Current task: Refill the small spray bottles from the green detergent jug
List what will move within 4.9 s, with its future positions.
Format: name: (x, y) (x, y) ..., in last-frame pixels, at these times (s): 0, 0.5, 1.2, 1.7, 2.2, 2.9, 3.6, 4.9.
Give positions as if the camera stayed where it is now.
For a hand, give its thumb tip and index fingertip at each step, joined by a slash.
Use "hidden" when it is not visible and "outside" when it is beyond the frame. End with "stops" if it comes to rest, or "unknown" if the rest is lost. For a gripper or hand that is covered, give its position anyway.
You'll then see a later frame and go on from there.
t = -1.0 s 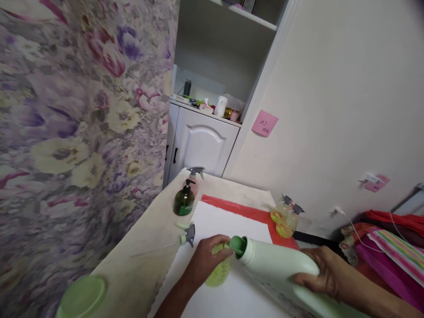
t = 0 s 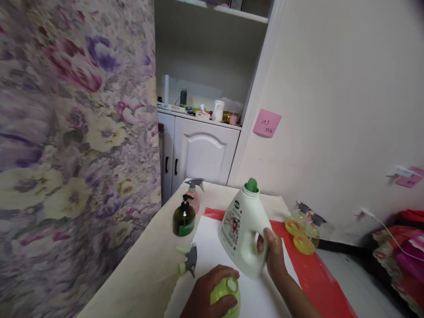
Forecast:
yellow-green spray bottle body: (226, 299) (225, 304) (223, 302) (232, 306) outside outside outside outside
grey trigger spray head with tube: (188, 260) (188, 260) (189, 259) (189, 256) (195, 238) (205, 256) (258, 292) (255, 292)
left hand: (230, 302)/(238, 278) (228, 296)/(230, 269) (176, 271)/(185, 262) (178, 271)/(186, 259) (194, 255)/(191, 238) (220, 279)/(213, 255) outside/(258, 291) outside/(261, 302)
right hand: (265, 228)/(261, 249) (273, 282)/(275, 271) outside/(234, 279) outside/(241, 283) outside/(247, 303) outside/(244, 300) outside/(244, 302) outside/(246, 303)

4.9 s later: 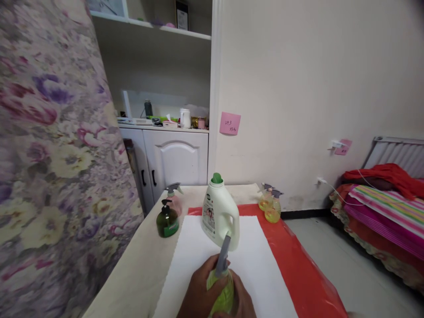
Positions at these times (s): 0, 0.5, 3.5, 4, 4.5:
yellow-green spray bottle body: (221, 292) (223, 290) (214, 285) (220, 291) (222, 290)
grey trigger spray head with tube: (223, 255) (226, 256) (192, 248) (208, 254) (207, 254)
left hand: (225, 276)/(228, 261) (223, 271)/(227, 256) (200, 261)/(204, 245) (212, 268)/(219, 261) (212, 269)/(217, 260)
right hand: (220, 317)/(224, 270) (219, 316)/(224, 269) (236, 271)/(211, 278) (237, 269)/(212, 273) (235, 274)/(213, 281)

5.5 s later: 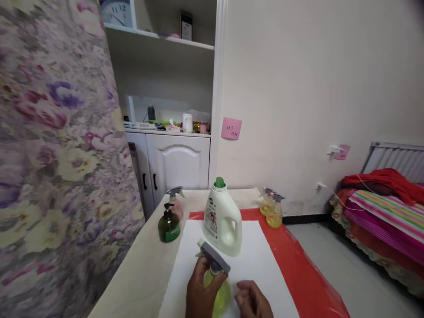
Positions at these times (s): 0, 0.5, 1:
yellow-green spray bottle body: (218, 292) (222, 291) (226, 290)
grey trigger spray head with tube: (213, 257) (218, 258) (226, 256)

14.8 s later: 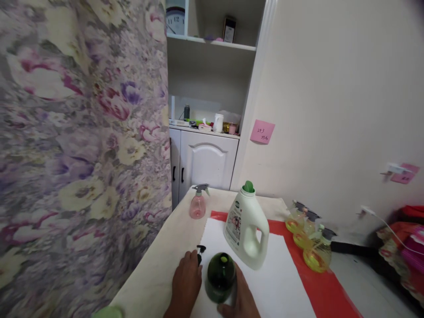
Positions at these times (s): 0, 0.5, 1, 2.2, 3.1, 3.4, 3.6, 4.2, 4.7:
pale green detergent jug: (246, 228) (246, 228) (245, 228) (291, 286) (304, 301) (306, 303) (306, 301) (306, 298) (307, 297)
dark green pump bottle body: (221, 276) (220, 274) (223, 275) (222, 292) (225, 295) stops
left hand: (196, 266)/(197, 254) (196, 264)/(198, 250) (226, 263)/(229, 250) (227, 279)/(232, 269) (230, 280)/(234, 269) stops
right hand: (228, 310)/(233, 262) (272, 247)/(274, 240) (261, 222)/(258, 236) (296, 269)/(314, 286) (295, 296)/(312, 297) (291, 292)/(310, 292) (290, 291)/(308, 291) (288, 287)/(308, 286) (288, 287)/(310, 287)

